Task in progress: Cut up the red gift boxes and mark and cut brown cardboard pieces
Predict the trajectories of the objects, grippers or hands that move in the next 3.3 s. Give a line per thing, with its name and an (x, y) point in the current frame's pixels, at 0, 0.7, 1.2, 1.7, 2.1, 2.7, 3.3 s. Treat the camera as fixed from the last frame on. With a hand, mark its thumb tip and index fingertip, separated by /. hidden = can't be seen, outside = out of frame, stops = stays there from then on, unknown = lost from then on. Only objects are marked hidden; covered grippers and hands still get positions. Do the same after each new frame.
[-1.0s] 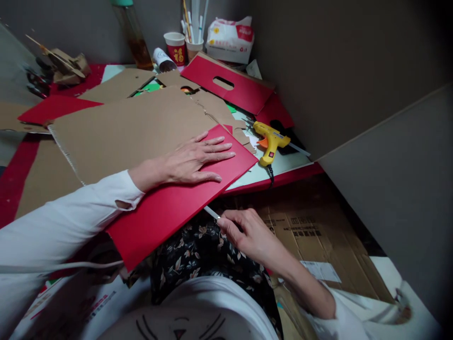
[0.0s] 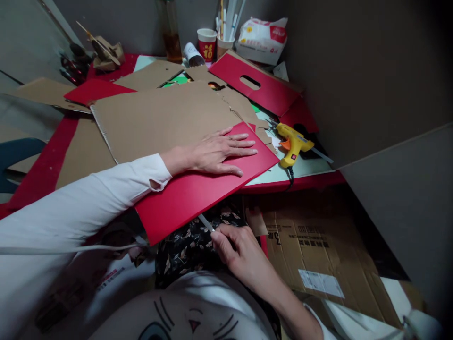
metal utility knife: (210, 228) (188, 229) (176, 236) (171, 243) (174, 248) (170, 260) (219, 244)
plain red cardboard panel with brown back: (207, 185) (207, 184) (208, 183) (209, 181) (209, 182) (209, 181) (188, 185)
large red cardboard sheet with gold logo and brown back: (164, 123) (154, 126) (145, 129) (142, 129) (141, 130) (134, 132) (115, 99)
left hand: (243, 176)/(257, 154) (243, 175)/(258, 153) (242, 174)/(256, 153) (241, 173)/(255, 152) (240, 170)/(254, 149) (240, 167)/(251, 147) (212, 142)/(211, 113)
right hand: (212, 230)/(220, 253) (190, 227)/(197, 250) (179, 238)/(187, 261) (174, 249)/(184, 270) (176, 251)/(185, 272) (177, 262)/(184, 281) (224, 247)/(226, 263)

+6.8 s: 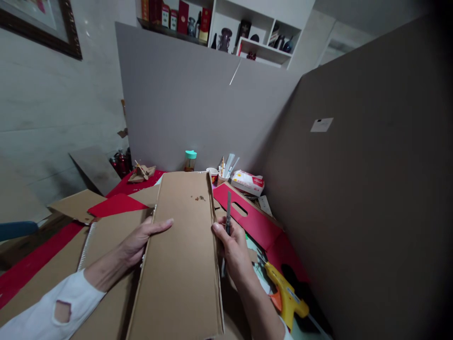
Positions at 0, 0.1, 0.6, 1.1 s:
metal utility knife: (228, 225) (228, 225) (226, 224) (266, 211)
plain red cardboard panel with brown back: (181, 250) (181, 250) (179, 253) (221, 217)
left hand: (177, 224)/(179, 215) (177, 225)/(180, 215) (178, 229)/(182, 217) (168, 211)/(174, 210)
right hand: (214, 223)/(215, 223) (214, 223)/(215, 226) (212, 224)/(212, 224) (251, 209)/(250, 205)

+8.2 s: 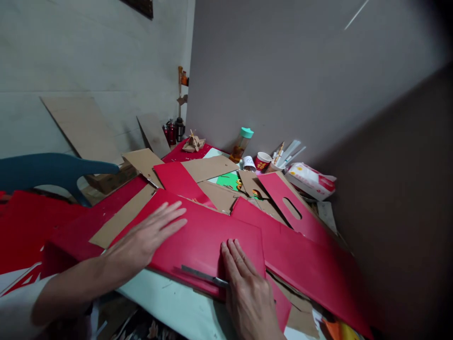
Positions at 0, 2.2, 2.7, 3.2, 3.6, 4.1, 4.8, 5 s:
metal utility knife: (212, 280) (310, 248) (295, 239) outside (252, 262) (243, 264) stops
plain red cardboard panel with brown back: (301, 264) (297, 215) (282, 226) (276, 226) stops
large red cardboard sheet with gold logo and brown back: (195, 241) (191, 245) (190, 263) (189, 279) (185, 282) (200, 278) (196, 286) (196, 280)
left hand: (156, 229)/(181, 216) (227, 209)/(220, 188) unknown
right hand: (240, 279)/(222, 245) (322, 272)/(319, 246) (299, 251)/(294, 245) outside (271, 295)/(261, 280) (261, 289)/(251, 262) unknown

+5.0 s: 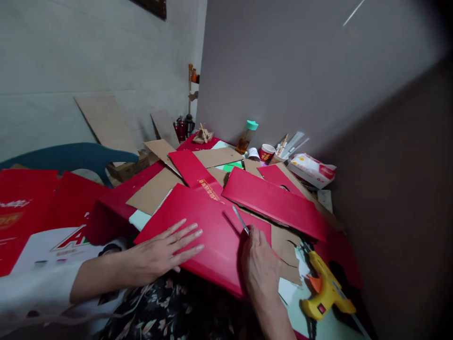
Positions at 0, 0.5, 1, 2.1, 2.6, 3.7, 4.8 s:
metal utility knife: (245, 228) (218, 297) (220, 291) (304, 258) (312, 229) (247, 210) hidden
large red cardboard sheet with gold logo and brown back: (205, 236) (206, 236) (206, 233) (198, 231) (197, 276) (181, 232) (200, 222)
left hand: (176, 261)/(204, 250) (172, 260)/(199, 248) (175, 246)/(201, 239) (213, 171)/(215, 152) (210, 228)/(212, 194) (229, 211)/(236, 200) (233, 190)/(239, 180)
right hand: (254, 240)/(249, 228) (235, 287)/(226, 261) (256, 276)/(233, 248) (267, 236)/(256, 231) (276, 213)/(268, 209) (248, 225)/(245, 223) (264, 295)/(255, 245)

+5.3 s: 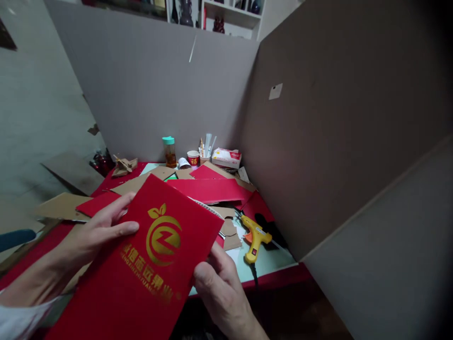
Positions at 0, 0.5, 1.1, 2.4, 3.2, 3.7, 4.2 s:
large red cardboard sheet with gold logo and brown back: (138, 269) (157, 284) (135, 336) outside outside outside (67, 303)
right hand: (195, 263)/(185, 235) (210, 242)/(200, 234) (151, 273)/(151, 289) (153, 334)/outside outside outside outside

